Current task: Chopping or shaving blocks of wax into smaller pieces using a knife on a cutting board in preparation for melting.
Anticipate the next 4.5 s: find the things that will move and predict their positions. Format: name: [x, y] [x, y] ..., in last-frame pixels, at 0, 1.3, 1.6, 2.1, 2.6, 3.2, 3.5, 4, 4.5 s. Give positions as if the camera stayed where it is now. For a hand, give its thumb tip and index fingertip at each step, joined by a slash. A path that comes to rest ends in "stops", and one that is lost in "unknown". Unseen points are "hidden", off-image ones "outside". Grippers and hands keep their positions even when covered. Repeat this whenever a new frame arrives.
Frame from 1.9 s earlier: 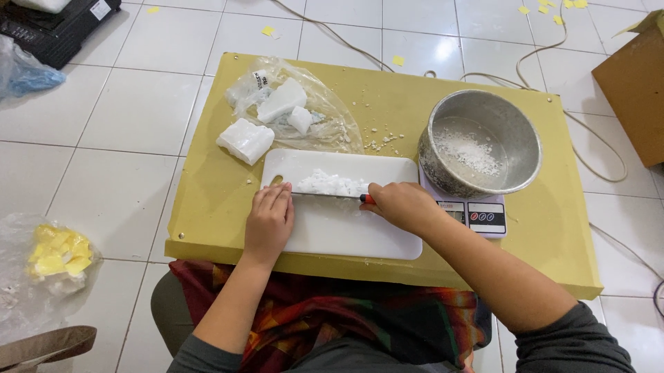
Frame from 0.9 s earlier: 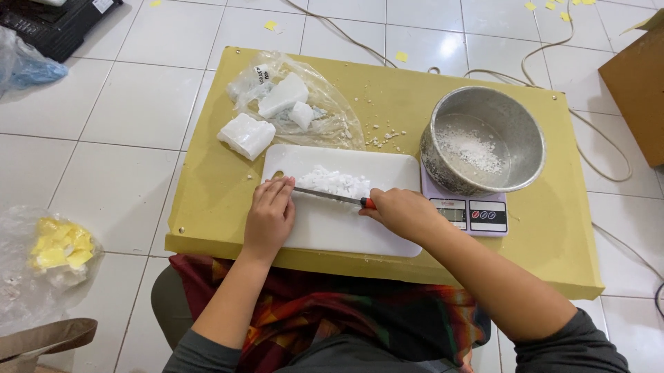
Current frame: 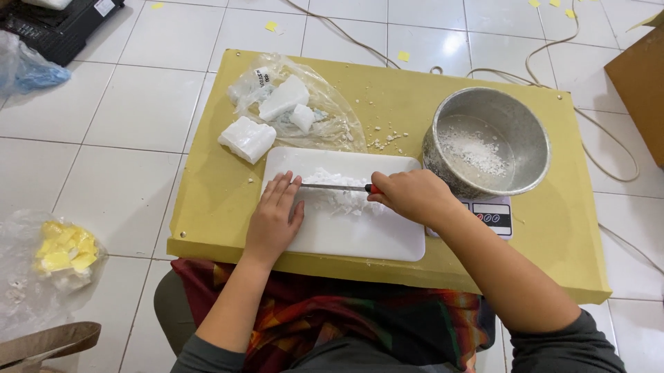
kitchen knife with red and black handle: [353, 188] [353, 196] [350, 194] [364, 189] [368, 187] [371, 181] [394, 196] [364, 199] [363, 208]
left hand: [302, 203]/[301, 181] [297, 204]/[298, 188] [297, 206]/[296, 187] [297, 206]/[289, 174] [333, 217]/[340, 202] [338, 208]/[344, 197] [318, 207]/[301, 174] [329, 210]/[329, 194] [306, 206]/[313, 195]
right hand: [374, 198]/[383, 190] [374, 206]/[385, 200] [369, 206]/[382, 200] [388, 205]/[393, 200] [388, 215]/[384, 207] [392, 212]/[389, 201] [412, 225]/[414, 205] [383, 218]/[381, 202] [387, 220]/[389, 215]

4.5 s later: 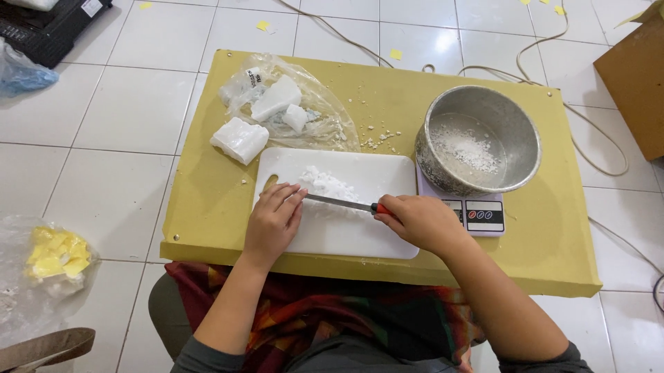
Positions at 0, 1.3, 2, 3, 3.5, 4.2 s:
kitchen knife with red and black handle: [358, 206] [356, 206] [355, 207] [357, 211] [357, 224] [360, 199]
left hand: [302, 205]/[308, 193] [295, 206]/[301, 198] [296, 205]/[299, 195] [297, 206]/[300, 196] [301, 216]/[301, 216] [298, 202]/[301, 196]
right hand: [382, 217]/[385, 212] [377, 216]/[390, 214] [375, 217]/[390, 214] [373, 222]/[388, 222] [374, 230]/[390, 234] [379, 208]/[392, 209]

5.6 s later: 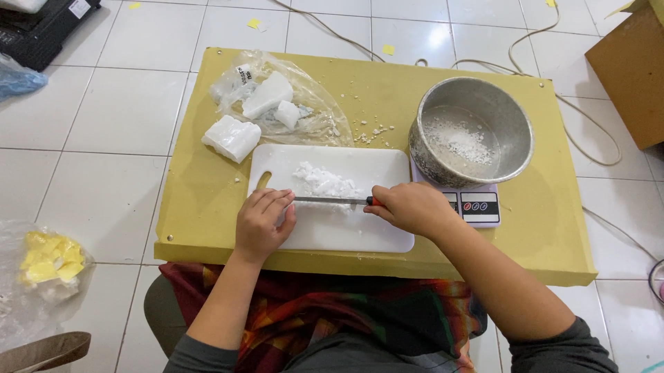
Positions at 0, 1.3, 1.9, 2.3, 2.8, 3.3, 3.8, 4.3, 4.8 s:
kitchen knife with red and black handle: [354, 201] [351, 202] [355, 208] [355, 205] [359, 186] [361, 185] [353, 193] [348, 196] [350, 198]
left hand: [296, 205]/[294, 198] [294, 209]/[292, 199] [299, 211]/[297, 197] [293, 211]/[295, 197] [280, 190]/[276, 163] [308, 192]/[315, 182] [288, 195]/[295, 173] [286, 196]/[290, 180] [289, 197]/[291, 183]

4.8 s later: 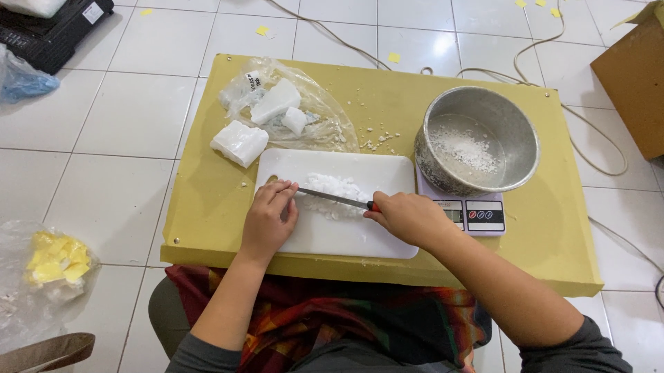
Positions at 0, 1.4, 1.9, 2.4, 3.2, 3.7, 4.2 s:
kitchen knife with red and black handle: [355, 203] [357, 194] [358, 202] [358, 189] [359, 196] [357, 197] [354, 203]
left hand: [295, 201]/[297, 187] [298, 205]/[296, 183] [304, 206]/[299, 189] [311, 209]/[300, 180] [312, 209]/[302, 182] [307, 211]/[298, 182] [305, 208]/[297, 184]
right hand: [371, 214]/[386, 212] [373, 206]/[391, 202] [373, 215]/[388, 210] [374, 203]/[390, 199] [372, 209]/[389, 207] [366, 211]/[386, 207] [368, 216]/[383, 217]

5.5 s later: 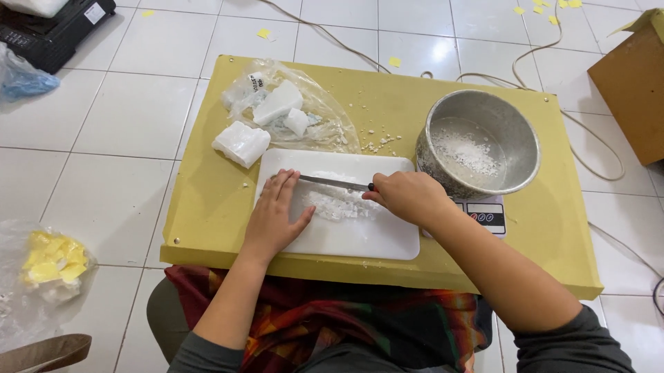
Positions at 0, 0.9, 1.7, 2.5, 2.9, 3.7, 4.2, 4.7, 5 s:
kitchen knife with red and black handle: [356, 186] [360, 171] [363, 199] [358, 199] [358, 195] [358, 188] [356, 190] [355, 195] [354, 188]
left hand: [315, 208]/[299, 176] [309, 208]/[288, 165] [296, 203]/[303, 189] [286, 195]/[291, 194] [290, 190]/[294, 192] [287, 186]/[291, 186] stops
right hand: [368, 197]/[388, 196] [378, 184]/[392, 182] [377, 211]/[395, 205] [371, 211]/[389, 205] [370, 205]/[387, 202] [369, 199]/[388, 196] [370, 202]/[388, 197] [365, 204]/[382, 203] [366, 199]/[385, 194]

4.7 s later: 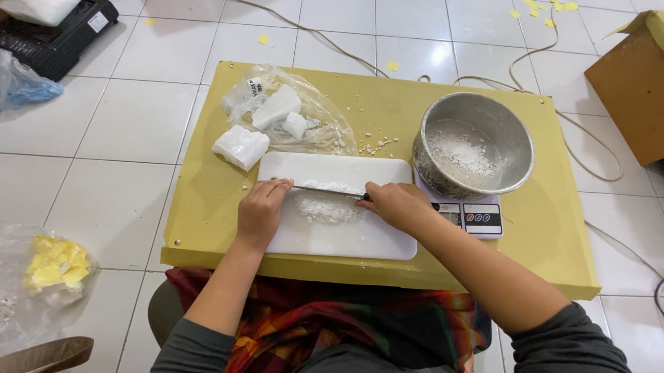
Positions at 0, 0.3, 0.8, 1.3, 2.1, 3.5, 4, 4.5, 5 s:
kitchen knife with red and black handle: [352, 195] [351, 188] [350, 185] [352, 192] [356, 206] [359, 205] [358, 209] [356, 198] [355, 199]
left hand: [283, 190]/[290, 186] [283, 192]/[288, 187] [282, 192]/[288, 188] [283, 191]/[288, 186] [279, 190]/[281, 176] [296, 207]/[300, 197] [293, 210]/[298, 203] [289, 200]/[294, 195] [289, 202]/[293, 198]
right hand: [361, 204]/[378, 203] [363, 199]/[381, 194] [361, 195]/[379, 190] [360, 203]/[377, 199] [367, 219]/[384, 218] [378, 214]/[391, 214] [373, 218]/[389, 215] [372, 206]/[387, 205] [372, 208]/[387, 202]

